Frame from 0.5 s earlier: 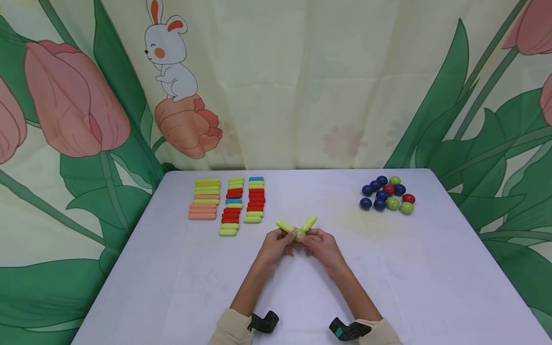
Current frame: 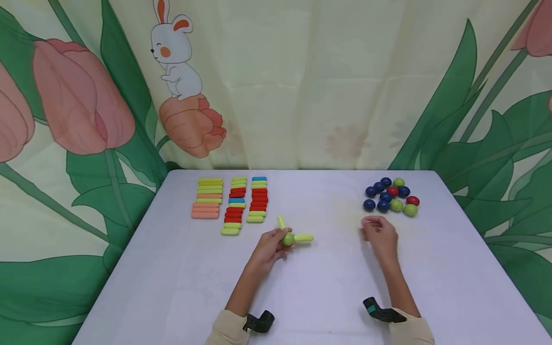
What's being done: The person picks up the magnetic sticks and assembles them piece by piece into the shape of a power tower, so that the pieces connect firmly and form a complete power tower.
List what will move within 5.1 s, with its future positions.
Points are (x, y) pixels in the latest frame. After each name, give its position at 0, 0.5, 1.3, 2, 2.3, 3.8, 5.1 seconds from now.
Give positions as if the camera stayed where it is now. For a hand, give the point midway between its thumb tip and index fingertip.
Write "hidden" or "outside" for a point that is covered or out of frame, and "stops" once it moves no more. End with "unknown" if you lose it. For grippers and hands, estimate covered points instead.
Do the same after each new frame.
green magnetic ball: (289, 239) (282, 246) (284, 245) (285, 247) (286, 246) (284, 251) (285, 246)
green magnetic ball: (411, 210) (410, 208) (392, 224) (314, 233) (316, 235) (303, 227) (295, 222)
green magnetic ball: (397, 205) (397, 205) (397, 205) (397, 205) (397, 205) (395, 214) (317, 248)
short lime-green magnetic stick: (304, 238) (289, 260) (292, 265) (291, 267) (293, 265) (297, 258) (300, 246)
short lime-green magnetic stick: (282, 224) (288, 232) (296, 237) (300, 241) (302, 241) (294, 236) (290, 231)
left hand: (292, 231) (288, 237) (299, 241) (302, 246) (300, 246) (298, 259) (297, 250)
right hand: (369, 220) (416, 207) (394, 221) (318, 235) (319, 235) (399, 211) (317, 248)

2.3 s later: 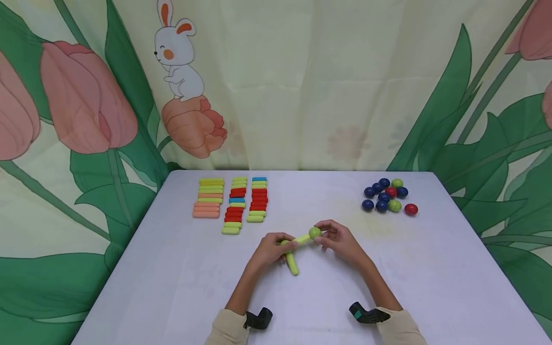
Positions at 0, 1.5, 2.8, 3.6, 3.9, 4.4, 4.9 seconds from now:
green magnetic ball: (285, 245) (284, 250) (285, 245) (295, 247) (302, 246) (323, 258) (323, 260)
green magnetic ball: (315, 233) (302, 226) (294, 220) (292, 219) (295, 219) (292, 246) (290, 254)
green magnetic ball: (394, 205) (393, 214) (316, 246) (321, 232) (326, 227) (318, 226) (313, 227)
short lime-green magnetic stick: (292, 264) (297, 257) (300, 245) (308, 239) (315, 236) (321, 242) (318, 245)
short lime-green magnetic stick: (301, 240) (293, 235) (289, 230) (293, 232) (298, 231) (307, 252) (306, 257)
short lime-green magnetic stick: (254, 218) (254, 218) (254, 218) (254, 218) (257, 219) (262, 225) (289, 230)
left hand: (300, 244) (297, 257) (297, 249) (279, 231) (260, 226) (265, 229) (292, 235)
right hand: (318, 234) (397, 211) (317, 247) (324, 230) (331, 224) (323, 223) (317, 228)

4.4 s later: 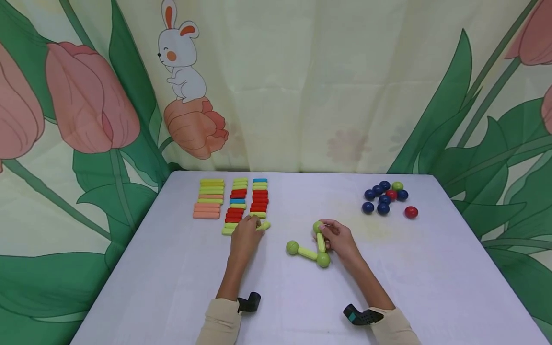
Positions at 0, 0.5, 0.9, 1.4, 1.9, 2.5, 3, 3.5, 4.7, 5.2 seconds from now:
short lime-green magnetic stick: (262, 226) (290, 232) (294, 240) (300, 241) stops
short lime-green magnetic stick: (258, 215) (258, 215) (258, 215) (258, 215) (258, 215) (258, 215) (261, 216) (269, 223) (308, 219) (310, 219)
left hand: (266, 230) (292, 236) (299, 242) (304, 242) (306, 242) (281, 226) (263, 221) (272, 226) (311, 220) (311, 220)
right hand: (323, 225) (317, 229) (316, 228) (315, 228) (315, 229) (317, 230) (318, 229) (319, 228) (314, 231) (313, 228)

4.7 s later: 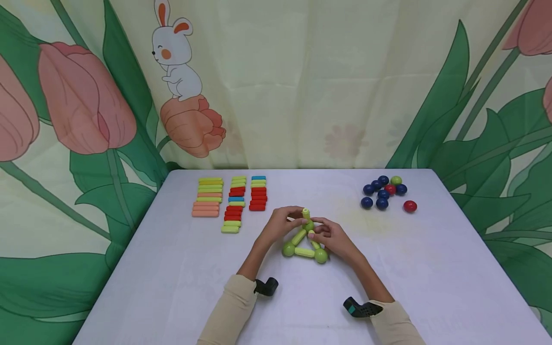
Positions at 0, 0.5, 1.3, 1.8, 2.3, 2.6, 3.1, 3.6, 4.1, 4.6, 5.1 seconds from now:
green magnetic ball: (321, 256) (321, 256) (317, 255) (309, 237) (307, 240) (307, 240) (306, 241) (303, 241) (302, 241) (295, 236) (292, 234)
green magnetic ball: (288, 249) (288, 249) (287, 242) (296, 212) (294, 215) (294, 215) (294, 215) (294, 215) (294, 214) (295, 210) (295, 208)
green magnetic ball: (309, 226) (308, 224) (311, 225) (325, 216) (323, 217) (323, 217) (323, 219) (323, 219) stops
short lime-green magnetic stick: (315, 241) (315, 241) (314, 240) (316, 226) (315, 228) (315, 228) (314, 229) (313, 230) (312, 231) (308, 230) (305, 229)
short lime-green magnetic stick: (304, 252) (304, 252) (302, 248) (302, 224) (301, 227) (301, 227) (299, 228) (298, 227) (298, 228) (295, 222) (293, 220)
short lime-green magnetic stick: (298, 237) (298, 237) (300, 233) (310, 214) stops
short lime-green magnetic stick: (306, 216) (308, 216) (312, 216) (328, 207) (326, 208) (325, 209) (326, 210) (325, 212) (326, 213) (324, 216) (323, 217)
short lime-green magnetic stick: (229, 229) (229, 229) (232, 229) (244, 231) (281, 209) (292, 206) (294, 207) (295, 206) (294, 207) (295, 202) (297, 200)
short lime-green magnetic stick: (232, 223) (232, 223) (232, 223) (232, 223) (232, 223) (232, 223) (232, 223) (232, 225) (233, 226) (254, 223) (285, 217)
left hand: (310, 217) (310, 217) (233, 233) (247, 236) (285, 213) (296, 207) (291, 208) (246, 219) (236, 229) (258, 226) (290, 219)
right hand: (313, 228) (311, 225) (310, 224) (325, 213) (324, 214) (324, 214) (323, 217) (323, 220) (322, 222) (318, 223) (316, 223)

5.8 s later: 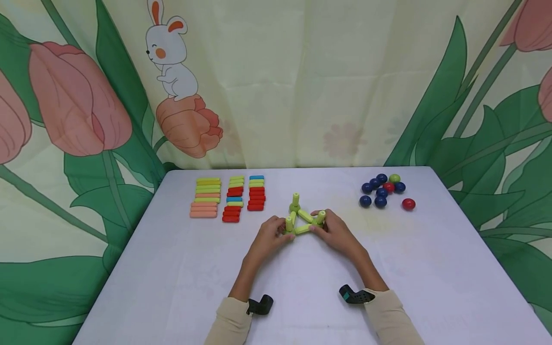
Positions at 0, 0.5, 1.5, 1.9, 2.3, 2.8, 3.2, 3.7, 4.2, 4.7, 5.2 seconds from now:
green magnetic ball: (290, 231) (284, 227) (279, 229) (278, 229) (282, 234) (284, 235) (284, 235) (300, 245) (306, 244) (307, 245) (314, 248)
green magnetic ball: (294, 208) (296, 207) (304, 217) (304, 216) (303, 216) (302, 216) (298, 215) (292, 217) (291, 218) (292, 217) (291, 224)
green magnetic ball: (317, 223) (313, 229) (305, 245) (306, 246) (312, 244) (314, 244) (314, 239) (321, 225) (321, 221) stops
short lime-green magnetic stick: (303, 229) (298, 229) (292, 238) (292, 237) (297, 239) (299, 240) (301, 238) (312, 233) (315, 230) stops
short lime-green magnetic stick: (292, 218) (290, 217) (292, 223) (292, 223) (294, 225) (295, 225) (292, 224) (295, 227) (297, 229) (298, 229) (302, 235)
short lime-green magnetic stick: (305, 216) (304, 218) (305, 228) (304, 228) (307, 228) (308, 229) (306, 226) stops
short lime-green magnetic stick: (320, 218) (315, 223) (307, 238) (308, 239) (315, 237) (316, 237) (317, 232) (324, 216) (324, 211) stops
short lime-green magnetic stick: (296, 199) (297, 199) (305, 209) (306, 208) (304, 209) (303, 209) (298, 207) (291, 209) (291, 211) (291, 211) (291, 217)
short lime-green magnetic stick: (289, 224) (283, 222) (279, 221) (279, 221) (282, 226) (284, 228) (283, 228) (300, 235) (306, 235) (306, 236) (314, 240)
dark blue magnetic ball: (365, 201) (365, 201) (317, 197) (308, 200) (306, 198) (304, 198) (298, 196) (290, 199) (290, 200) (290, 201) (290, 208)
dark blue magnetic ball: (380, 201) (380, 201) (380, 201) (380, 201) (380, 201) (380, 201) (378, 200) (373, 206) (339, 199) (326, 202) (322, 200)
left hand: (295, 233) (289, 229) (288, 227) (287, 228) (292, 234) (294, 237) (294, 236) (303, 244) (289, 220) (295, 217) (298, 224)

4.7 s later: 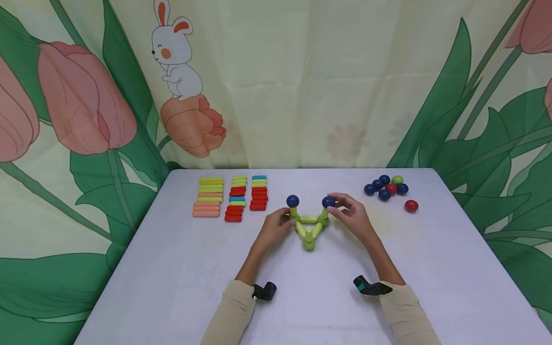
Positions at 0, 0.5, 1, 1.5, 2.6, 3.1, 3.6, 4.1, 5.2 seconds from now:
green magnetic ball: (309, 245) (316, 248) (318, 246) (323, 240) (326, 235) (326, 235) (326, 234) (326, 235) (323, 243)
green magnetic ball: (294, 218) (294, 224) (293, 227) (292, 231) (295, 236) (296, 237) (296, 238) (295, 236) (291, 237)
green magnetic ball: (323, 220) (323, 220) (320, 218) (312, 214) (305, 213) (305, 214) (306, 214) stops
short lime-green magnetic stick: (300, 229) (304, 235) (305, 235) (308, 235) (311, 236) (311, 235) (311, 236) (310, 236) (306, 239)
short lime-green magnetic stick: (325, 212) (324, 212) (320, 209) (312, 206) (305, 204) (305, 205) (306, 206) (307, 205) (309, 209)
short lime-green magnetic stick: (293, 211) (294, 218) (292, 220) (292, 225) (295, 230) (295, 231) (295, 231) (294, 231) (290, 230)
short lime-green magnetic stick: (308, 236) (316, 240) (318, 239) (323, 232) (327, 227) (327, 227) (327, 227) (326, 229) (323, 235)
dark blue magnetic ball: (292, 201) (293, 208) (292, 211) (291, 216) (295, 222) (295, 222) (295, 222) (293, 221) (289, 221)
dark blue magnetic ball: (329, 202) (325, 200) (321, 199) (312, 194) (305, 195) (305, 195) (305, 194) (307, 195) (309, 197)
dark blue magnetic ball: (384, 195) (384, 195) (384, 194) (384, 193) (335, 210) (328, 218) (328, 218) (327, 219) (324, 226)
long pink magnetic stick: (206, 213) (206, 213) (206, 213) (206, 213) (206, 213) (206, 213) (206, 213) (207, 217) (285, 206)
left hand: (297, 217) (300, 224) (298, 227) (301, 233) (300, 238) (295, 236) (215, 212) (211, 217) (290, 210)
right hand: (332, 202) (330, 200) (373, 192) (385, 193) (338, 209) (330, 224) (327, 234) (326, 237) (314, 215)

